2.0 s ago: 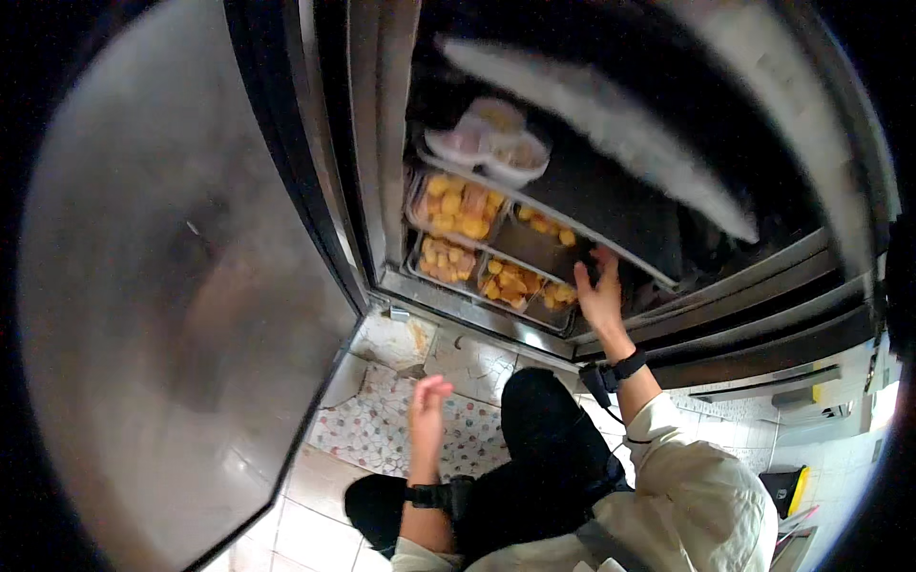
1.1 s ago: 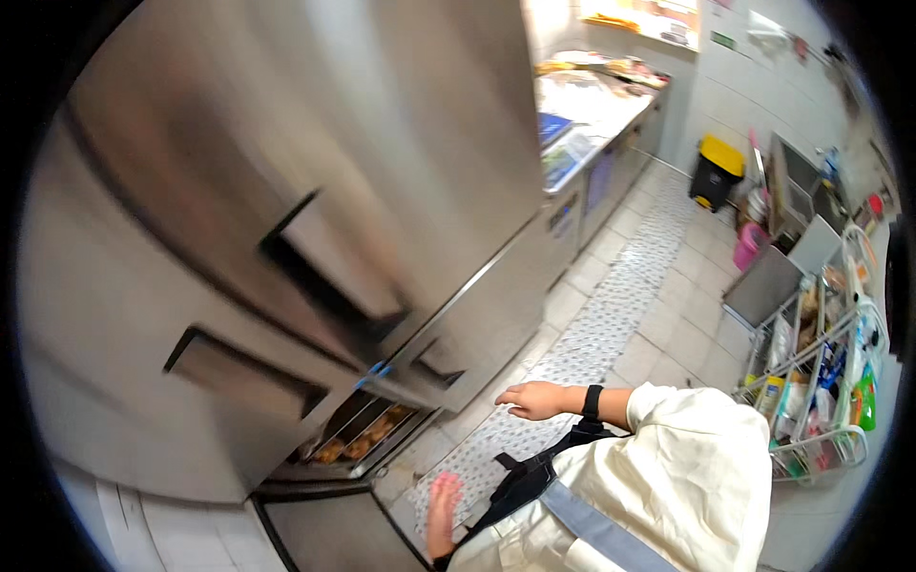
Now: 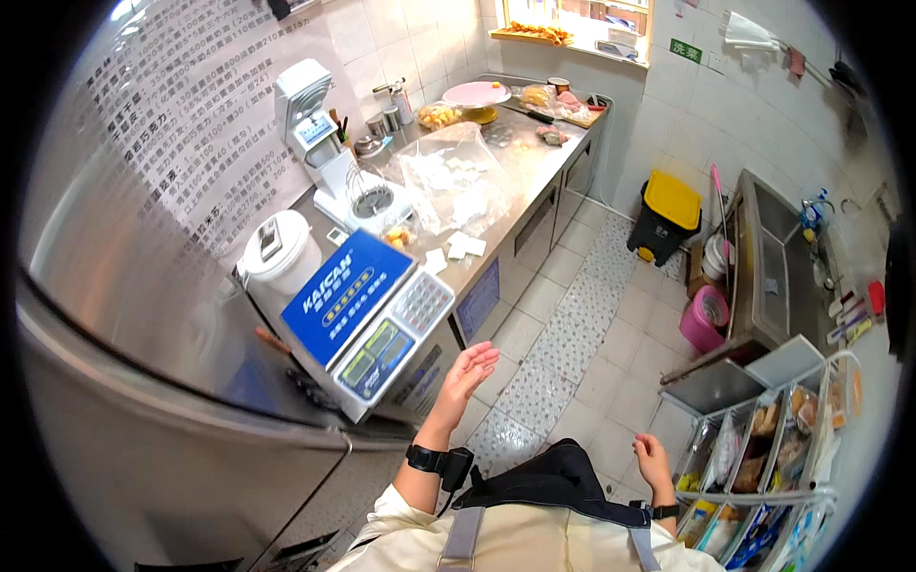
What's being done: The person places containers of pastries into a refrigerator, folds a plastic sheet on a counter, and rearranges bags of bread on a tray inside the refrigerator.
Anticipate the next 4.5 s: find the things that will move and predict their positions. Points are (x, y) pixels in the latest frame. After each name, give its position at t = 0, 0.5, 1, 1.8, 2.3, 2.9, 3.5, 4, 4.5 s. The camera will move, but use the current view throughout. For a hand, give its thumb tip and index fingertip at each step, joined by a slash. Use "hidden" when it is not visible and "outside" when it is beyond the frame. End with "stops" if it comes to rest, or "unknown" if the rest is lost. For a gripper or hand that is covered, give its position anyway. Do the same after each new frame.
large clear box of pastries: (438, 114) (438, 114) (438, 114) (434, 113) (447, 115) (480, 150) (603, 207) (696, 311) (697, 455)
small clear box of pastries: hidden hidden (430, 108) (430, 108) (430, 108) (427, 105) (560, 137) (637, 262) (628, 413)
left hand: (479, 366)/(487, 347) (442, 217)/(423, 211) (413, 122)/(406, 128) (421, 125)/(420, 135) (453, 123)/(440, 138) (495, 156)/(476, 175) (633, 241)/(583, 239) (717, 350)/(674, 345) (684, 470)/(656, 477)
right hand: (638, 443)/(636, 438) (648, 241)/(643, 245) (557, 145)/(551, 147) (486, 101)/(477, 110) (450, 109)/(456, 124) (430, 104)/(438, 100) (566, 115)/(534, 108) (628, 222)/(597, 253) (602, 431)/(603, 452)

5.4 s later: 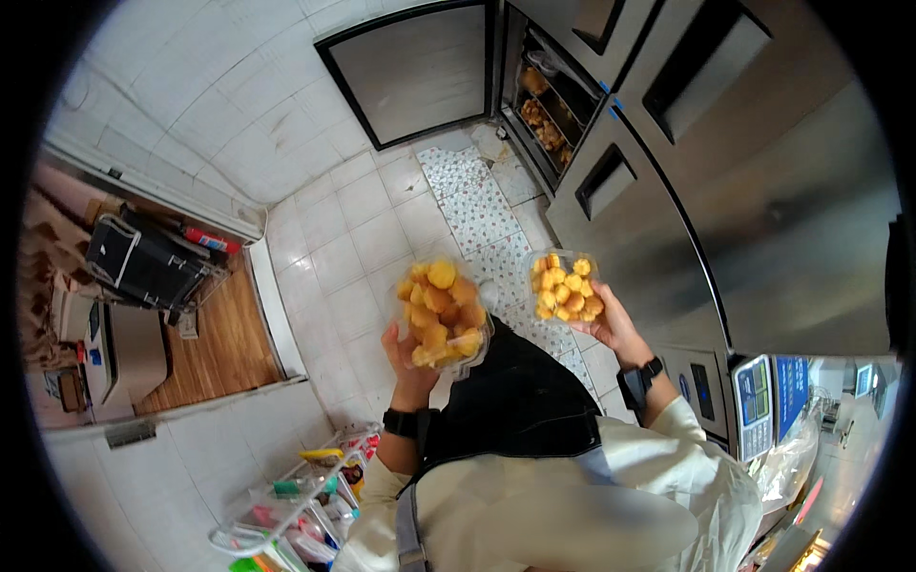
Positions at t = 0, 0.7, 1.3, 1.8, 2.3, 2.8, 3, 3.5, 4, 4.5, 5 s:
large clear box of pastries: (442, 315) (426, 206) (466, 190) (477, 179) (465, 186) stops
small clear box of pastries: (564, 287) (538, 137) (559, 128) (570, 131) (592, 141) (596, 144) (597, 143) (584, 133) (596, 139) (594, 132) (585, 128)
small clear box of pastries: hidden hidden (556, 97) (556, 97) (556, 97) (556, 97) (556, 97) (568, 111) (577, 119) (577, 119) (573, 113)
left hand: (398, 332)/(436, 304) (385, 202)/(418, 208) (438, 181)/(456, 196) (450, 169)/(468, 187) (435, 178)/(458, 195) (434, 186)/(456, 204) stops
right hand: (592, 284)/(573, 285) (554, 135)/(563, 146) (576, 130)/(575, 135) (582, 130)/(584, 136) (592, 144)/(602, 145) (595, 150)/(601, 151) (594, 149)/(599, 152) (581, 132)/(582, 135) (587, 146)/(592, 148) (583, 133)/(597, 138) (581, 125)/(592, 123)

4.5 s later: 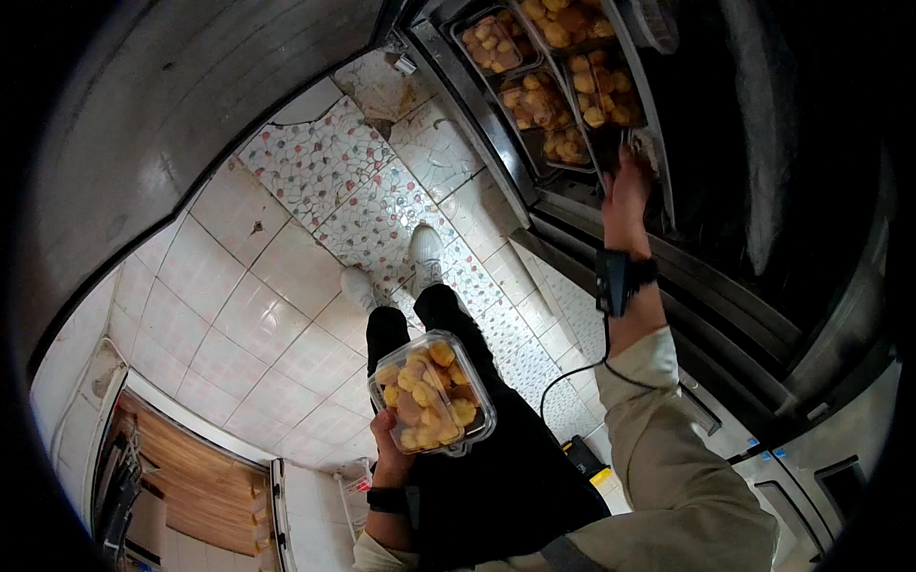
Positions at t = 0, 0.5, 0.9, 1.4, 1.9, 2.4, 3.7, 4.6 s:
large clear box of pastries: (431, 395) (435, 400) (438, 396) (450, 313) (591, 158) (609, 120) (600, 99) (600, 99)
small clear box of pastries: (643, 147) (641, 153) (638, 158) (635, 166) hidden hidden (636, 169) hidden
small clear box of pastries: (604, 89) (614, 94) (614, 86) (632, 82) (632, 82) (632, 82) hidden hidden
left hand: (378, 411)/(414, 383) (383, 413)/(416, 387) (387, 411)/(418, 385) (402, 330)/(430, 315) (581, 191)/(559, 158) (599, 166)/(571, 119) (529, 195)/(524, 184) (436, 344)/(440, 334)
right hand: (627, 152)/(639, 149) (618, 116)/(633, 108) (616, 117)/(624, 114) (605, 172)/(590, 165) (622, 202)/(605, 179) (645, 158)/(644, 138) (639, 187)/(634, 180) (609, 176)/(614, 171)

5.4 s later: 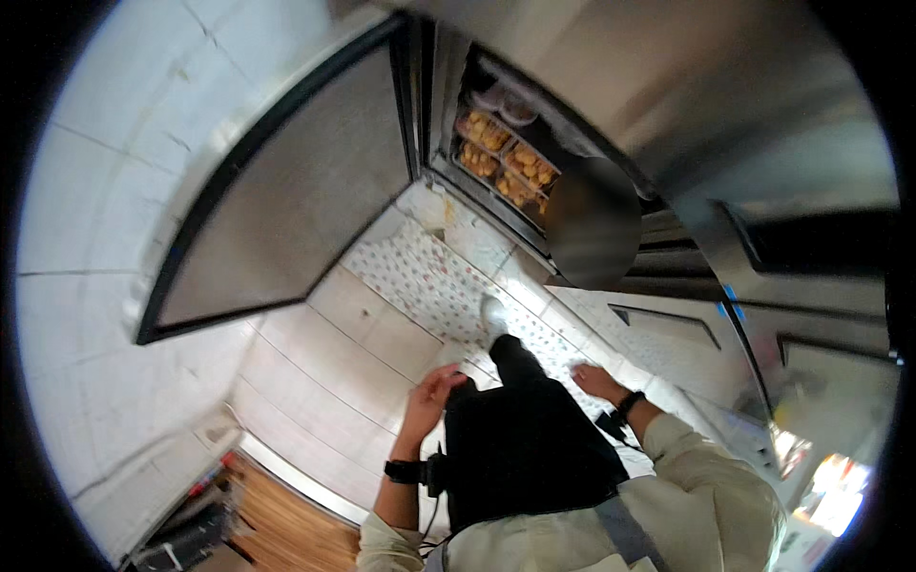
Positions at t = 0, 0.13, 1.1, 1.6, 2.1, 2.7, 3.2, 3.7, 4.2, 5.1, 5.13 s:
small clear box of pastries: hidden hidden hidden (818, 398) (818, 398) (822, 401) (826, 480) (768, 564) outside (582, 335) (578, 316)
left hand: (450, 379)/(456, 367) (468, 395)/(476, 382) (731, 492)/(727, 487) (780, 465)/(776, 461) (792, 432)/(792, 425) (787, 450)/(786, 443) (802, 485)/(805, 458) (751, 551)/(749, 570) outside (502, 490)/(499, 479) (495, 488)/(491, 478)
right hand: (572, 376)/(574, 372) (588, 434)/(587, 437) (551, 540)/(547, 539) (668, 520)/(662, 519) (782, 456)/(781, 453) (815, 393)/(810, 394) (822, 465)/(823, 458) (764, 545)/(765, 546) (727, 565)/(747, 569) (577, 322)/(571, 310) (572, 307)/(569, 297)

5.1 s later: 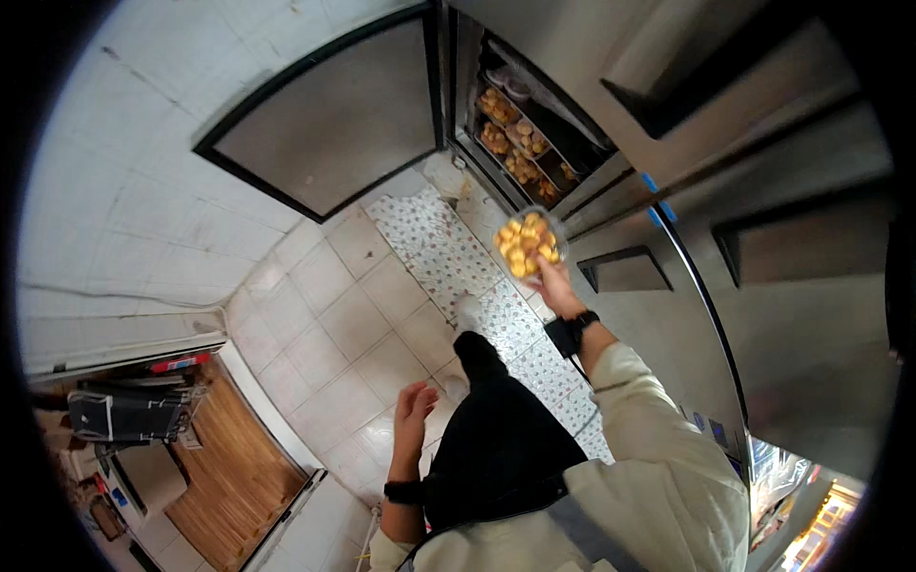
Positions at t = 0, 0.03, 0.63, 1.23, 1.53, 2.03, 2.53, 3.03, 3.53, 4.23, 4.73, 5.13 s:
small clear box of pastries: (528, 245) (529, 231) (437, 143) (457, 127) (461, 126) (480, 161) (541, 169) (544, 171) (531, 187) (537, 187) stops
left hand: (424, 392)/(426, 385) (419, 390)/(420, 384) (441, 190)/(423, 150) (459, 193)/(453, 149) (467, 192)/(462, 144) (482, 184)/(467, 158) (422, 247)/(426, 246) (412, 258)/(416, 256) (415, 266)/(418, 261) (523, 207)/(525, 190) (501, 168)/(496, 151) (506, 153)/(507, 135)
right hand: (536, 253)/(536, 249) (535, 242)/(537, 240) (467, 210)/(478, 164) (478, 166)/(479, 158) (483, 164)/(488, 162) (499, 217)/(516, 193) (540, 194)/(567, 203) (561, 190)/(573, 199) (547, 208)/(554, 209) (538, 203)/(563, 210) (537, 199)/(553, 208) (540, 202)/(562, 207)

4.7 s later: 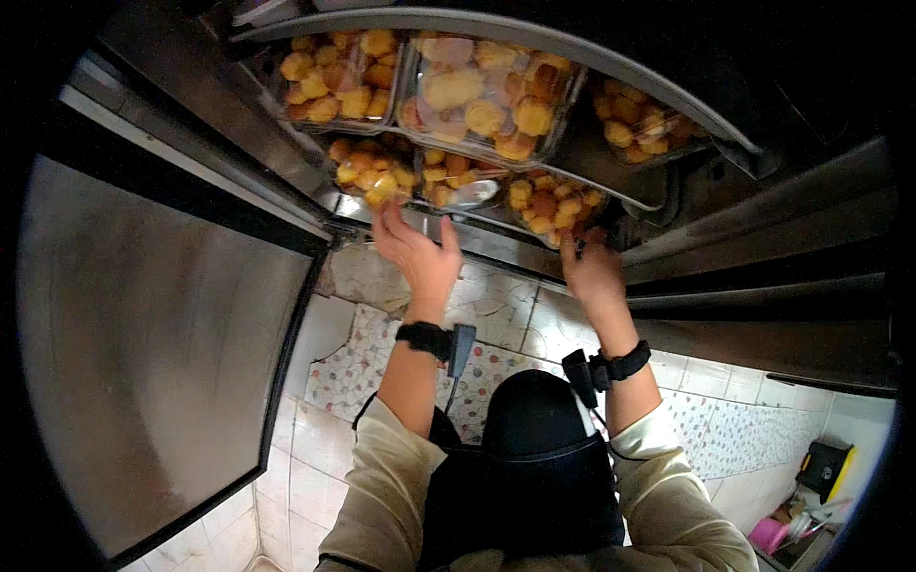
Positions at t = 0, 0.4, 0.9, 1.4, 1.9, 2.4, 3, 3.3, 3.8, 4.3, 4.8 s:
small clear box of pastries: (555, 204) (558, 208) (553, 208) (557, 221) (557, 221) (557, 221) (557, 221) (557, 221) (557, 221) (557, 221) (499, 362)
small clear box of pastries: (372, 170) (374, 153) (377, 154) (377, 171) (377, 171) (377, 171) (392, 146) (419, 140) (397, 161) (414, 169) (414, 169)
small clear box of pastries: (459, 180) (459, 180) (459, 180) (459, 180) (459, 180) (420, 177) (345, 222) stops
left hand: (453, 220)/(419, 195) (440, 180)/(417, 146) (419, 183)/(400, 141) (392, 215)/(360, 172) (243, 404)/(245, 383) (409, 538)/(424, 522) (489, 519)/(496, 507) (494, 517)/(502, 504) (488, 516)/(498, 505) (492, 527)/(501, 516) (494, 533)/(502, 522)
right hand: (561, 233)/(592, 228) (566, 235)/(608, 216) (558, 249)/(607, 218) (566, 298)/(594, 264) (524, 386)/(522, 345) (418, 241)/(403, 177) (387, 153)/(400, 118) (421, 148)/(423, 115) (422, 155)/(413, 108) (556, 355)/(581, 328) (543, 368)/(563, 362)

